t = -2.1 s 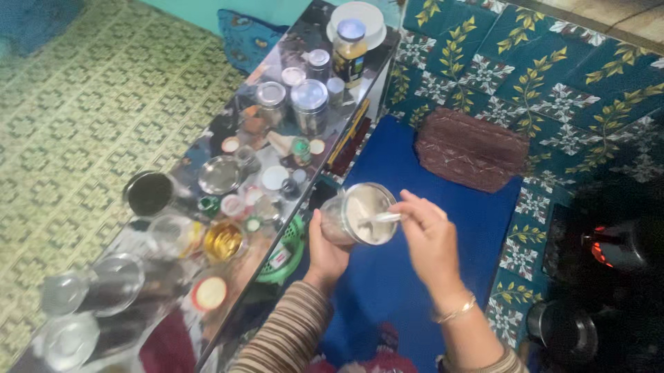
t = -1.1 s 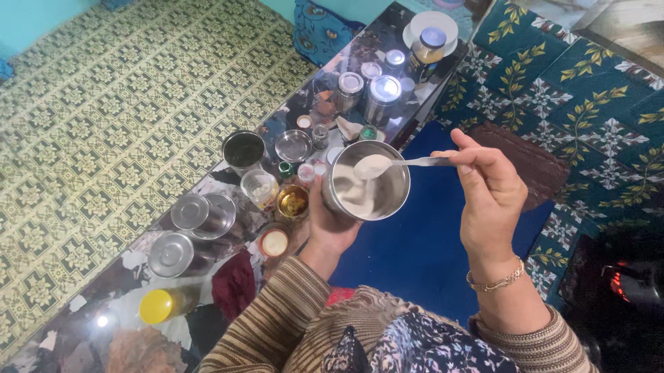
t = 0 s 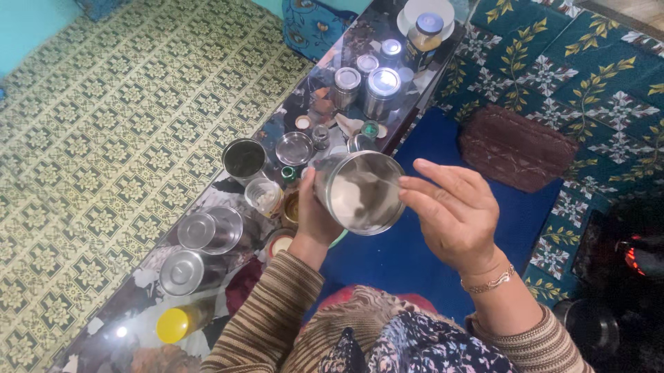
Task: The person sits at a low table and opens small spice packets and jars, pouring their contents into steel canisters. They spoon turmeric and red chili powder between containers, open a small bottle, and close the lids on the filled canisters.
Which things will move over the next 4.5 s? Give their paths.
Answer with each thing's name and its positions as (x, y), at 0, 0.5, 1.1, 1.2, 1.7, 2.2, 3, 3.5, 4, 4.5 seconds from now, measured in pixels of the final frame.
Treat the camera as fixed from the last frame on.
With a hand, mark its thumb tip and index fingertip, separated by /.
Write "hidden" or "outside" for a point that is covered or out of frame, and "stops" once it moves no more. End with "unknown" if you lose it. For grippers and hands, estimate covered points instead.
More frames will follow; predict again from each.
steel canister of white powder: (359, 192) (412, 168) (468, 128) (469, 126) (459, 117) (456, 120) (466, 124) (463, 127) (455, 131) (463, 121)
steel spoon: (384, 181) (446, 158) (522, 116) (526, 108) (525, 85) (536, 79) (535, 92) (525, 117) (525, 105) (524, 94)
left hand: (310, 166)/(351, 159) (366, 146)/(400, 138) (419, 125)/(445, 111) (422, 124)/(447, 110) (416, 117)/(447, 103) (412, 116)/(447, 101) (420, 107)/(455, 101) (416, 111)/(454, 100) (418, 116)/(452, 109) (421, 113)/(453, 101)
right hand: (414, 190)/(407, 192) (462, 177)/(456, 170) (566, 109)/(544, 117) (575, 98)/(556, 104) (574, 85)/(560, 83) (574, 87)/(568, 81) (578, 103)/(567, 96) (554, 115)/(540, 111) (523, 126)/(505, 114) (576, 89)/(555, 86)

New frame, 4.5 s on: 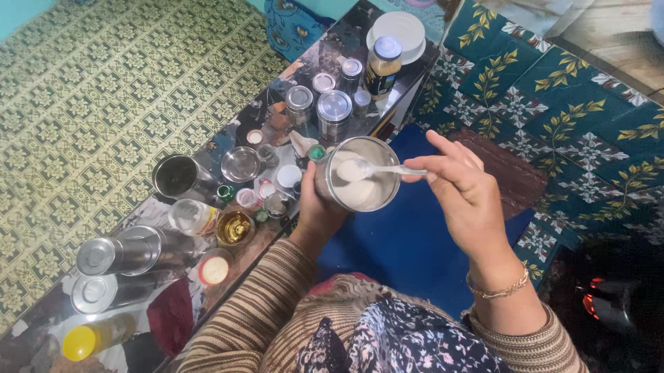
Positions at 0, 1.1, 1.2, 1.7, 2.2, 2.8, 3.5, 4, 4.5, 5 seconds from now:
steel canister of white powder: (357, 175) (355, 183) (354, 183) (358, 184) (358, 188) (360, 187) (360, 188) (360, 191) (349, 192) (344, 190)
steel spoon: (380, 169) (392, 162) (393, 168) (374, 182) (411, 181) (374, 184) (375, 185) (377, 186) (369, 184) (363, 183)
left hand: (314, 162)/(349, 153) (308, 161)/(348, 155) (308, 161)/(347, 154) (313, 162)/(350, 159) (318, 169)/(350, 168) (318, 170)/(351, 167) (321, 175)/(352, 174) (315, 174)/(350, 171) (311, 178)/(344, 174) (300, 177)/(336, 161)
right hand: (428, 172)/(410, 165) (445, 174)/(434, 167) (442, 181)/(429, 174) (399, 190)/(384, 177) (349, 243)/(367, 225) (399, 202)/(376, 189) (383, 176)/(384, 184) (389, 183)/(374, 187) (367, 212)/(364, 193) (408, 181)/(414, 149)

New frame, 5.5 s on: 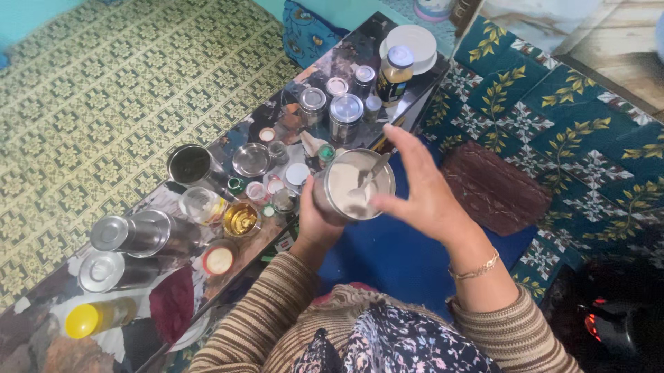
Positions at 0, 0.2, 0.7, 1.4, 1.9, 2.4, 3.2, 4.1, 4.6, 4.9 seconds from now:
steel canister of white powder: (353, 185) (345, 189) (346, 171) (281, 131) (282, 127) (280, 135) (286, 131) stops
steel canister of turmeric: (312, 111) (312, 111) (312, 111) (312, 111) (312, 111) (312, 111) (306, 114) (253, 118) (253, 130) (256, 131)
deep steel canister lid: (312, 99) (312, 99) (312, 99) (312, 99) (312, 99) (312, 99) (300, 97) (241, 67) (253, 66) (256, 77)
small shallow steel lid: (251, 160) (251, 160) (251, 160) (238, 140) (224, 136) (228, 133) stops
left hand: (310, 177)/(342, 165) (314, 177)/(347, 169) (286, 182)/(312, 177) (260, 154)/(252, 143) (245, 137)/(236, 137) (257, 141)/(242, 142) (246, 127)/(244, 125) (223, 101)/(244, 92) (201, 106)/(232, 92) (207, 112)/(235, 99)
right hand: (366, 199)/(383, 126) (352, 226)/(354, 144) (347, 195)/(352, 132) (275, 147)/(264, 102) (280, 139)/(264, 105) (280, 141)/(265, 116) (299, 111)/(286, 96) (259, 109)/(238, 66) (270, 77)/(271, 54) (284, 75)/(277, 68)

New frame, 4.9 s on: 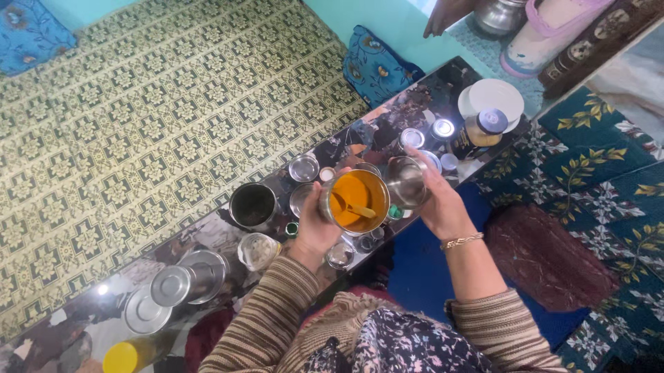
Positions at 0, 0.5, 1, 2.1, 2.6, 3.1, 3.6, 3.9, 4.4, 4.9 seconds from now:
steel canister of turmeric: (355, 200) (350, 196) (331, 186) (373, 188) (371, 187) (364, 194) (349, 198) (362, 193) (383, 199) (455, 223)
deep steel canister lid: (408, 181) (402, 183) (398, 199) (406, 216) (404, 219) (396, 209) (399, 202) stops
yellow plastic scoop: (355, 208) (351, 207) (330, 198) (372, 196) (370, 195) (364, 203) (351, 207) (368, 201) hidden hidden
left hand: (316, 182)/(348, 171) (311, 182)/(340, 176) (295, 187)/(324, 178) (338, 179)/(366, 177) (336, 178)/(365, 178) (331, 185)/(356, 183) (312, 192)/(345, 189) (324, 182)/(346, 170) (348, 185)/(370, 170) (419, 211)/(438, 194)
right hand: (428, 173)/(409, 151) (420, 178)/(410, 170) (409, 197)/(410, 196) (408, 224)/(410, 217) (407, 234)/(407, 224) (402, 230)/(402, 212) (400, 224)/(400, 206) (426, 192)/(417, 182) (415, 211)/(419, 209) (498, 243)/(500, 237)

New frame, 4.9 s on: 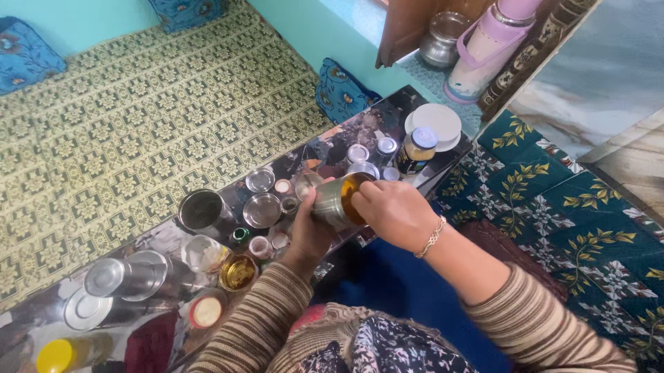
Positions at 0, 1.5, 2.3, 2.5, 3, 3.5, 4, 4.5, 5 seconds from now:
steel canister of turmeric: (342, 201) (337, 187) (314, 185) (316, 183) (326, 179) (327, 181) (337, 191) (342, 196) (338, 187)
yellow plastic scoop: hidden (351, 179) (322, 170) (325, 167) (342, 156) (341, 173) (346, 175) (351, 178) (355, 180)
left hand: (309, 189)/(333, 178) (301, 198)/(328, 186) (279, 203)/(303, 189) (283, 199)/(309, 184) (292, 196)/(317, 183) (291, 196)/(316, 185) (308, 190)/(331, 181) (311, 188)/(325, 176) (305, 196)/(322, 187)
right hand: (366, 212)/(366, 206) (372, 175)/(376, 177) (348, 173)/(358, 169) (351, 167)/(359, 163) (365, 166)/(373, 165) (364, 179)/(375, 176) (360, 187)/(364, 185) (366, 199)/(363, 195) (374, 176)/(379, 180)

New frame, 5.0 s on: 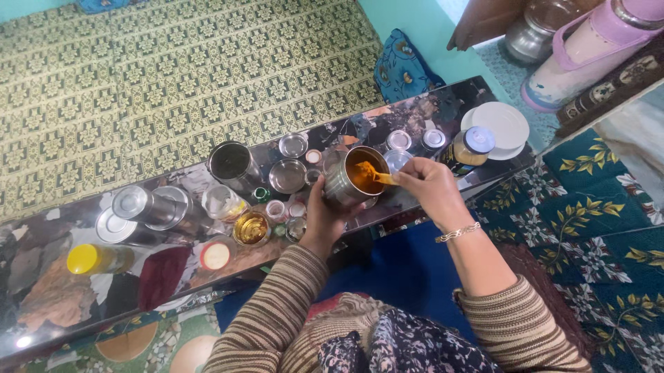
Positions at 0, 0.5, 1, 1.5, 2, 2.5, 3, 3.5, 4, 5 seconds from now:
steel canister of turmeric: (357, 177) (378, 163) (409, 162) (411, 167) (403, 168) (394, 169) (384, 178) (371, 175) (382, 184) (330, 137)
yellow plastic scoop: (373, 174) (391, 155) (432, 150) (438, 156) (426, 156) (408, 160) (392, 170) (369, 189) (369, 185) (326, 138)
left hand: (320, 178)/(341, 172) (340, 165)/(368, 164) (370, 158)/(407, 162) (375, 162)/(409, 166) (365, 165)/(393, 170) (356, 167)/(379, 171) (347, 172)/(372, 175) (339, 168)/(369, 167) (357, 177)/(376, 176) (308, 121)/(324, 124)
right hand: (395, 176)/(401, 181) (416, 163)/(423, 166) (460, 163)/(470, 168) (465, 174)/(474, 176) (446, 175)/(455, 178) (427, 176)/(436, 179) (410, 182)/(420, 182) (398, 203)/(405, 162) (377, 218)/(398, 169) (331, 160)/(349, 123)

